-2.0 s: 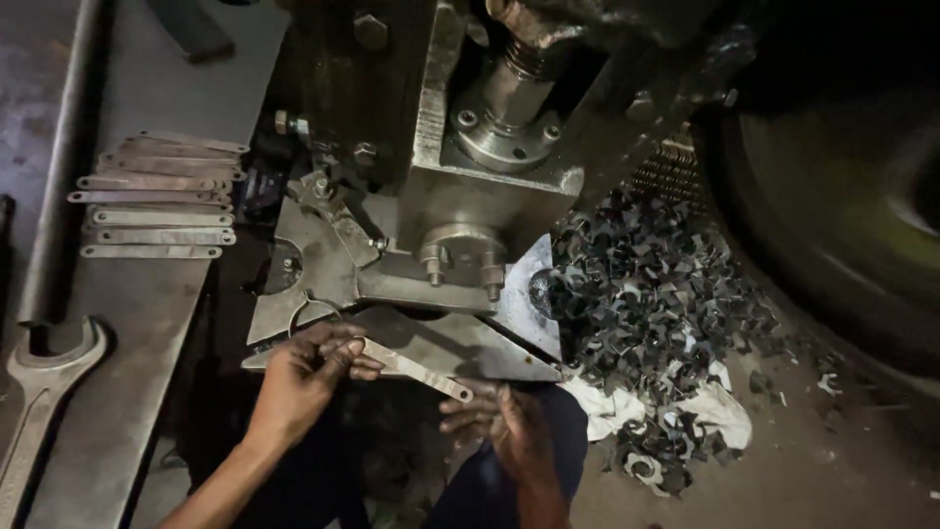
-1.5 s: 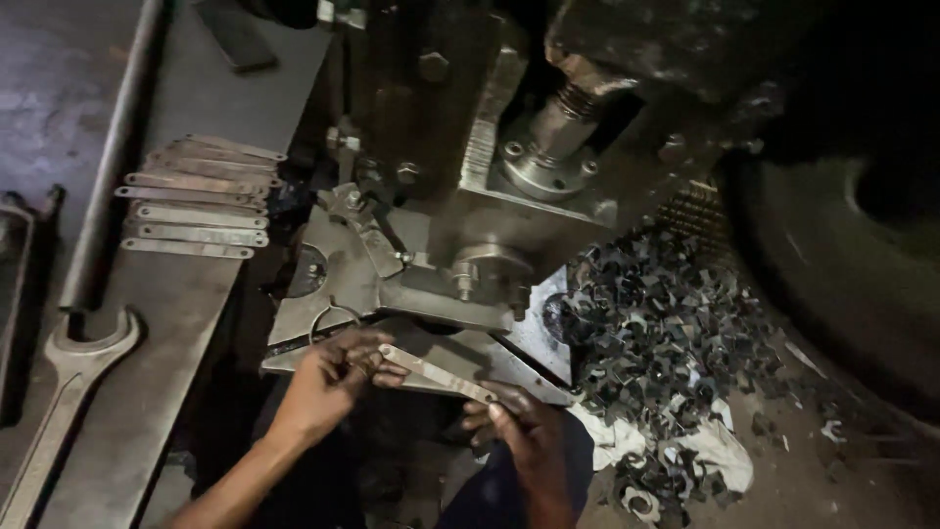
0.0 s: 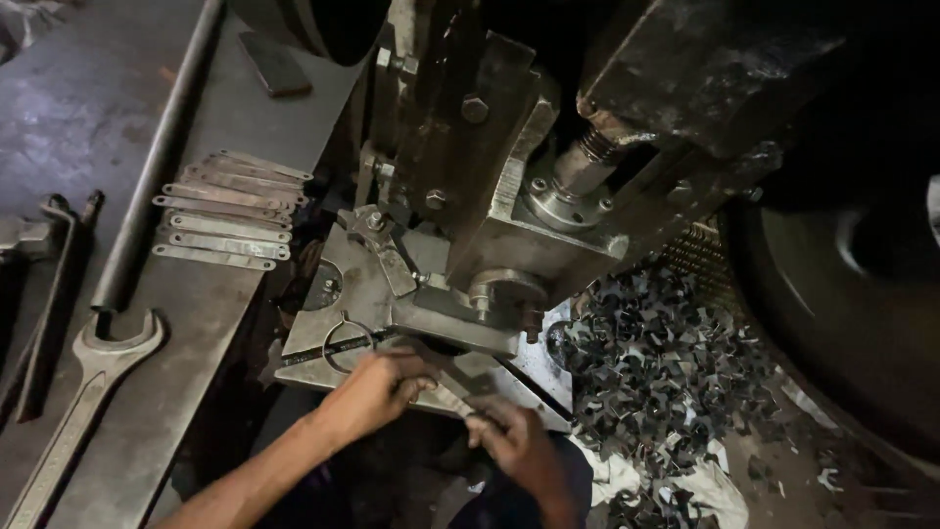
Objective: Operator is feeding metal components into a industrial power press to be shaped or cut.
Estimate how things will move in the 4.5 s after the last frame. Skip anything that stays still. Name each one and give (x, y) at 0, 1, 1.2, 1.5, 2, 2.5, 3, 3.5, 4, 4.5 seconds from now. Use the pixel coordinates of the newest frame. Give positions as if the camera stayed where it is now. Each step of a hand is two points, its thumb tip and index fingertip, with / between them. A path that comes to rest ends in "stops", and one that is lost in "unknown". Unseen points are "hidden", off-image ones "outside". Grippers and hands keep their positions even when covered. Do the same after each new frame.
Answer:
left hand: (422, 383)/(439, 363) (430, 313)/(426, 301) (423, 315)/(428, 299) (340, 332)/(361, 294) (234, 351)/(227, 313) (230, 355)/(226, 305) (221, 349)/(215, 302) (227, 359)/(217, 313) (226, 360)/(220, 315) (220, 352)/(210, 317)
right hand: (472, 421)/(466, 409) (526, 331)/(541, 316) (517, 335)/(532, 321) (539, 337)/(549, 312) (563, 401)/(556, 395) (547, 404)/(543, 397) (467, 326)/(476, 305) (460, 399)/(459, 416) (447, 423)/(450, 435) (439, 415)/(442, 425)

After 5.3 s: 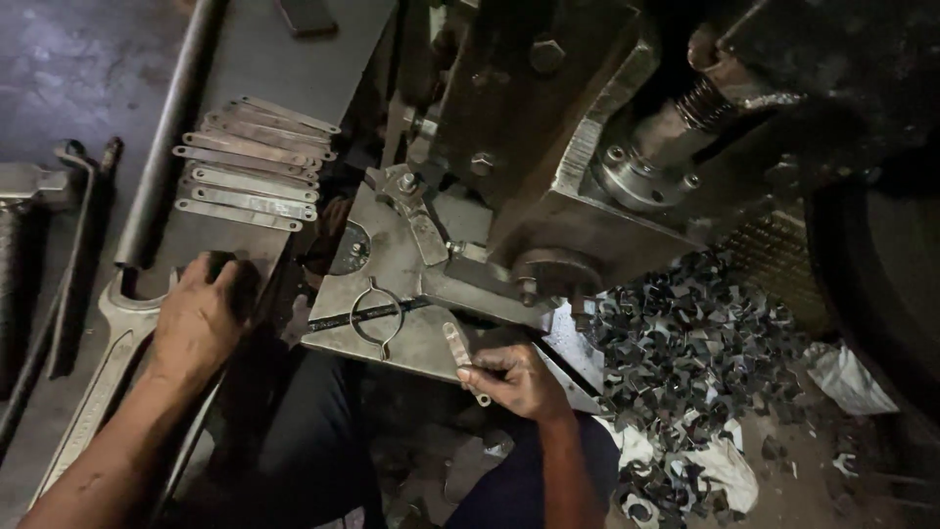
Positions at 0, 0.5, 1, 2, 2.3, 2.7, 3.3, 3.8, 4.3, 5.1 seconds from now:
flat metal strip with end holes: (464, 361) (462, 333) (472, 336) stops
left hand: (253, 315)/(231, 259) (250, 303)/(232, 250) (256, 169)/(267, 134) (278, 149)/(295, 114) (435, 258)/(451, 243) (456, 248)/(460, 241) (454, 264)/(471, 225) (262, 184)/(269, 148) (273, 161)/(275, 140) (271, 218)/(285, 185)
right hand: (463, 376)/(466, 386) (462, 347)/(472, 338) (427, 373)/(440, 359) (427, 372)/(439, 366) (474, 346)/(457, 314) (559, 285)/(560, 281) (547, 283)/(572, 265) (578, 369)/(572, 365) (568, 381)/(562, 376) (510, 312)/(497, 312)

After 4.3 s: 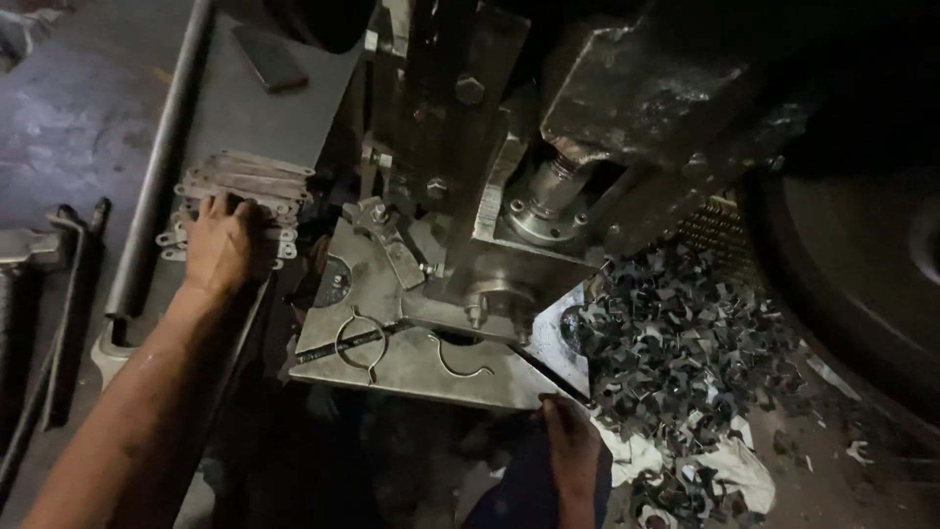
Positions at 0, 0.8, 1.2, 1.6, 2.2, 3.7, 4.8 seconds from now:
flat metal strip with end holes: hidden hidden (449, 380) (440, 376) (437, 363) (443, 372) (443, 372)
flat metal strip with end holes: hidden (234, 261) (301, 342) (294, 332) (359, 376) hidden hidden
left hand: (248, 220)/(250, 200) (235, 274)/(246, 243) (273, 327)/(297, 295) (294, 320)/(302, 297) (336, 340)/(350, 324) (288, 277)/(302, 244) (277, 288)/(283, 234)
right hand: (549, 403)/(545, 399) (483, 340)/(471, 341) (473, 404)/(474, 410) (466, 403)/(462, 399) (453, 383)/(460, 368) (567, 349)/(568, 339) (482, 317)/(484, 300)

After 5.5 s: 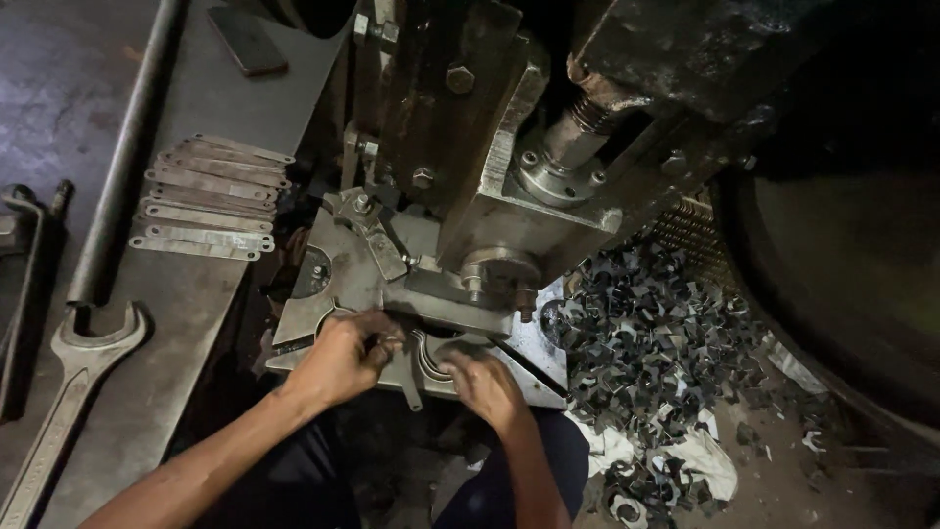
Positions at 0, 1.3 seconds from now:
flat metal strip with end holes: (407, 373) (441, 267)
left hand: (387, 348)/(399, 336) (379, 296)/(400, 255)
right hand: (484, 356)/(453, 354) (533, 316)/(544, 293)

